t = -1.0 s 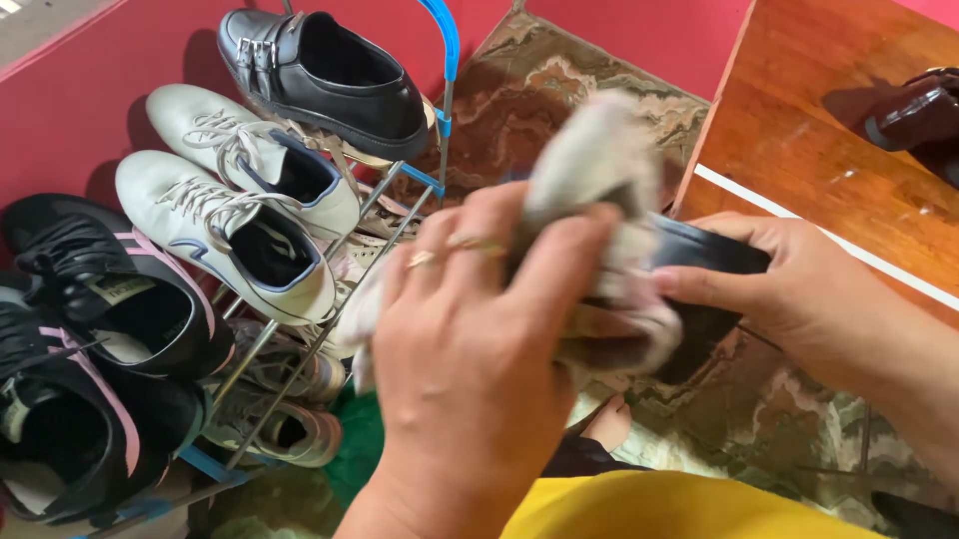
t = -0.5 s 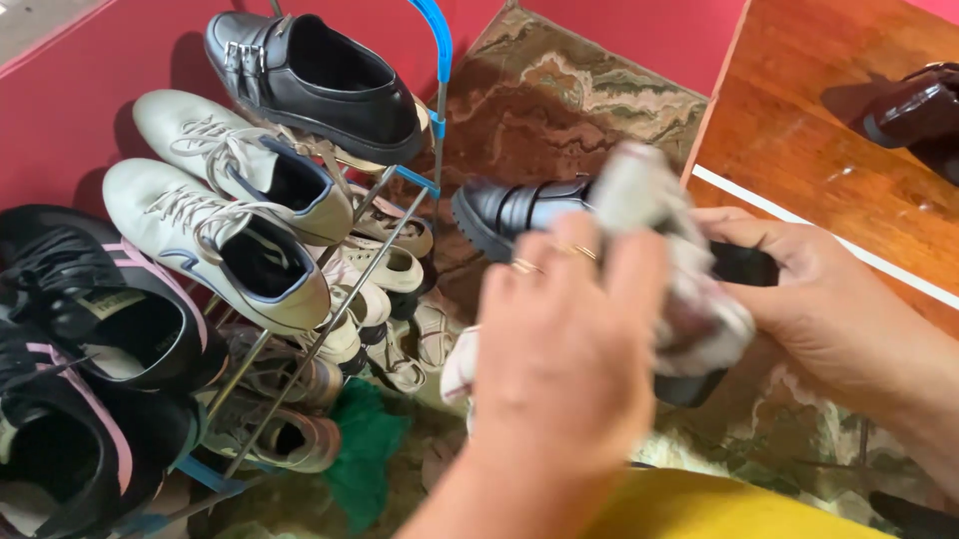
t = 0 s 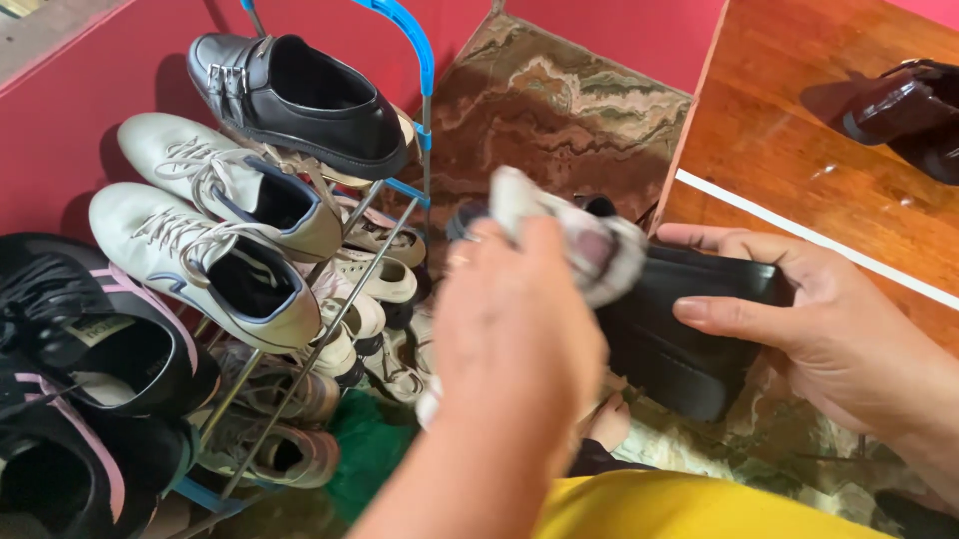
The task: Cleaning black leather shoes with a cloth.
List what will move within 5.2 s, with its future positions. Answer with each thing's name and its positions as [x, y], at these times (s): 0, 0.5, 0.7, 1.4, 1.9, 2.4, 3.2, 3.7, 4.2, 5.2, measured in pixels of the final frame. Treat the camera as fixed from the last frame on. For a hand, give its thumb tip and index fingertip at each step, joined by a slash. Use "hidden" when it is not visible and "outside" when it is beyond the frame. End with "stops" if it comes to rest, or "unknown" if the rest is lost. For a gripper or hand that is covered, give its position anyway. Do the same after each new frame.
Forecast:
black leather buckled loafer: [637, 307] [634, 296] [640, 295] [638, 275] [665, 302] [651, 292] [598, 354] [586, 341] [614, 310] [608, 298]
white checked cloth: [569, 247] [509, 227] [449, 230] [505, 223] [605, 243] [664, 255] [651, 244] [558, 252] [526, 250] [492, 310]
left hand: [550, 285]/[538, 238] [498, 280]/[485, 239] [449, 257]/[436, 222] [493, 272]/[480, 232] [574, 296]/[568, 251] [615, 301]/[608, 250] [616, 224]/[605, 224] [561, 244]/[550, 239] [526, 305]/[515, 220] [479, 341]/[463, 288]
right hand: [688, 316]/[678, 255] [723, 308]/[768, 291] [746, 296]/[778, 269] [743, 253]/[723, 216] [709, 281]/[696, 230] [687, 308]/[700, 241] [640, 428]/[617, 382] [653, 437]/[639, 401] [664, 307]/[676, 277] [664, 293]/[674, 274]

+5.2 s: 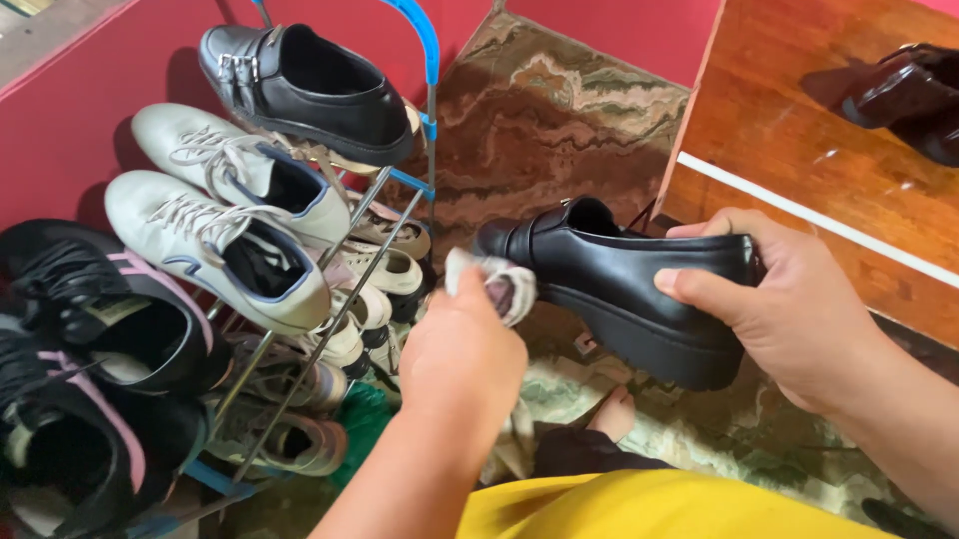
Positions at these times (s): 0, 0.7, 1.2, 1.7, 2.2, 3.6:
black leather buckled loafer: [614, 284] [563, 276] [565, 222] [548, 122] [475, 16] [328, 52]
white checked cloth: [498, 299] [598, 427] [619, 371] [578, 290] [442, 208] [370, 236]
black leather buckled loafer: [307, 93] [307, 93] [307, 93] [307, 93] [342, 71] [247, 102]
left hand: [485, 330]/[468, 278] [570, 328]/[576, 344] [599, 317]/[539, 307] [531, 182]/[500, 197] [398, 79]/[380, 166] [320, 148]/[326, 189]
right hand: [671, 279]/[680, 260] [632, 386]/[639, 348] [653, 314]/[641, 235] [655, 227]/[630, 148] [564, 96]/[551, 52] [412, 54]/[403, 38]

